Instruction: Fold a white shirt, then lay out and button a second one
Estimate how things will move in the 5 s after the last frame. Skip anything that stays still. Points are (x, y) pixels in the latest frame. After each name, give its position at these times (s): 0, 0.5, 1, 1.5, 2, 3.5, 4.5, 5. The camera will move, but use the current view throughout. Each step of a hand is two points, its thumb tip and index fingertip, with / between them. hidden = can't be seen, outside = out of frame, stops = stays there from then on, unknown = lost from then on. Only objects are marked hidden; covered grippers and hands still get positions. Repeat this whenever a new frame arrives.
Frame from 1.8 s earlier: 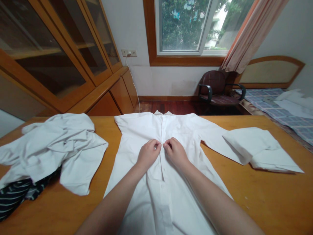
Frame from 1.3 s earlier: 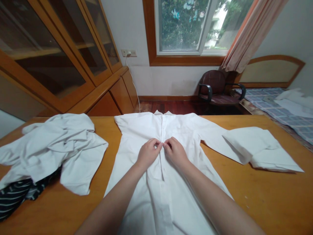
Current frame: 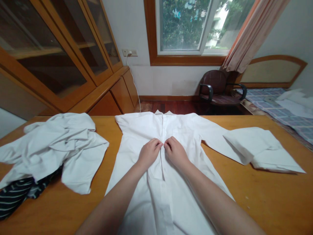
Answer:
right hand: (166, 144)/(165, 147) (166, 144)/(165, 147) (167, 143)/(166, 146) (166, 144)/(166, 147) (166, 146)/(166, 148) (165, 145)/(165, 144) (165, 145)/(165, 144) (195, 141)/(196, 139)

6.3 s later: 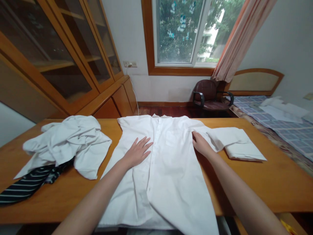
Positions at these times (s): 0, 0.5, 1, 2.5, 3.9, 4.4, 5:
white button-up shirt: (154, 161) (154, 161) (159, 160) (162, 161) (162, 160) (163, 150) (164, 151)
left hand: (150, 151)/(153, 144) (144, 165)/(142, 169) (148, 174)/(149, 175) (146, 167)/(145, 171) (142, 159)/(144, 151) (144, 151)/(146, 143) (163, 190)/(165, 179)
right hand: (192, 139)/(190, 137) (190, 140)/(190, 140) (193, 140)/(193, 135) (166, 190)/(168, 184) (175, 151)/(173, 143) (173, 143)/(171, 138) (169, 164)/(163, 161)

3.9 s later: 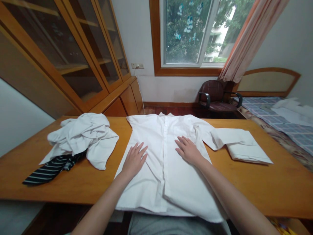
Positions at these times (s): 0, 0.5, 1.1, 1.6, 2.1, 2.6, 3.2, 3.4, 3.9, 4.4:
white button-up shirt: (165, 157) (166, 148) stops
left hand: (145, 155)/(148, 147) (148, 147)/(149, 140) (164, 184)/(167, 174) (168, 180)/(171, 181) (157, 165)/(159, 167) (167, 158)/(169, 158) (168, 153)/(170, 155) (167, 158)/(166, 161) (176, 187)/(173, 174) (160, 162)/(158, 167)
right hand: (177, 149)/(175, 141) (176, 141)/(174, 137) (171, 161)/(166, 157) (171, 164)/(166, 163) (172, 166)/(166, 166) (179, 162)/(175, 162) (178, 159)/(176, 158) (173, 160)/(171, 158) (175, 151)/(173, 150) (168, 150)/(170, 148)

